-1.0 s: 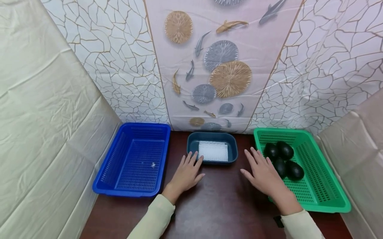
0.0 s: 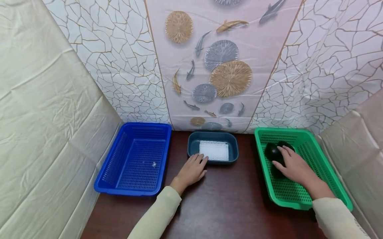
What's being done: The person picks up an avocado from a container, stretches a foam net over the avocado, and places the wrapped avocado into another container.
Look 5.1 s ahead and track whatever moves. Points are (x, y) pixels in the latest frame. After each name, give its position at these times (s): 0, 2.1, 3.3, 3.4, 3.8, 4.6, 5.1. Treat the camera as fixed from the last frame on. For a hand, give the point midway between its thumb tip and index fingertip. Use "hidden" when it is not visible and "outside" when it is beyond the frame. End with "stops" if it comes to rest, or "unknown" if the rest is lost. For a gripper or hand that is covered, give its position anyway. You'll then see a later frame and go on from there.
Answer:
dark avocado: hidden hidden (299, 160) (298, 159) (291, 151) (268, 147) (251, 147)

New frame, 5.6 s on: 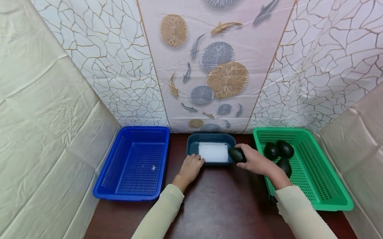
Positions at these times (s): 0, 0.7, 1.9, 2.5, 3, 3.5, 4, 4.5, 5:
dark avocado: (238, 155) (228, 173) (226, 181) stops
left hand: (205, 161) (205, 161) (205, 161) (205, 161) (205, 162) (205, 162) (206, 160) (210, 154) (212, 151)
right hand: (239, 154) (229, 173) (229, 180) (228, 179) (228, 178) (230, 173) (231, 167) (229, 157) (228, 150)

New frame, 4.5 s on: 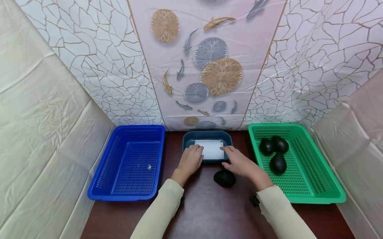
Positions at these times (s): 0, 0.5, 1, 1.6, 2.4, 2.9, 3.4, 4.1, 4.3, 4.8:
white foam net: (209, 149) (209, 149) (211, 149) (211, 149) (213, 146) (216, 147) (218, 147) (220, 148) (222, 148) (219, 152)
left hand: (206, 151) (208, 149) (208, 149) (208, 149) (209, 143) (212, 144) (215, 144) (221, 143) stops
right hand: (224, 154) (224, 148) (225, 146) (225, 145) (229, 141) (231, 140) (233, 142) (231, 143) (231, 144) (233, 152)

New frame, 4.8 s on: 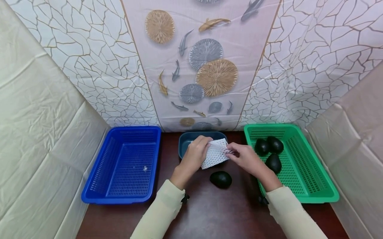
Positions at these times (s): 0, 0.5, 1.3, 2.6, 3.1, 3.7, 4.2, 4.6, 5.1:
left hand: (215, 142) (214, 143) (221, 149) (216, 149) (217, 150) (226, 154) (225, 155) (218, 153) (214, 152)
right hand: (228, 153) (229, 159) (229, 152) (232, 161) (233, 158) (231, 158) (230, 159) (233, 159) (227, 170)

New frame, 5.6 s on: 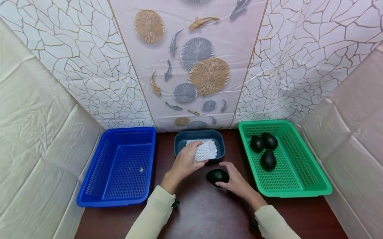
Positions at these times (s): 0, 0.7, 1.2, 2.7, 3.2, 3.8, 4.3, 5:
dark avocado: (218, 177) (217, 178) (217, 178) (225, 158) (224, 152) (219, 153) (215, 155) (212, 158)
white foam net: (205, 151) (204, 152) (203, 152) (201, 152) (201, 153) (203, 154) (206, 156) (208, 158)
right hand: (221, 172) (221, 175) (221, 175) (229, 157) (229, 151) (222, 152) (220, 154) (220, 156)

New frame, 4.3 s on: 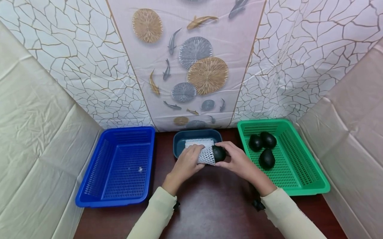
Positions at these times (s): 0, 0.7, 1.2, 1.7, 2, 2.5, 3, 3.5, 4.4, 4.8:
dark avocado: (214, 154) (211, 157) (209, 159) (209, 159) (209, 159) (209, 158) (210, 159) (211, 159) (206, 158) (199, 149)
white foam net: (205, 155) (207, 158) (209, 160) (210, 160) (210, 160) (211, 158) (212, 159) (212, 159) (209, 158) (203, 148)
left hand: (208, 154) (211, 156) (213, 159) (215, 159) (216, 158) (211, 159) (215, 159) (215, 159) (212, 156) (205, 148)

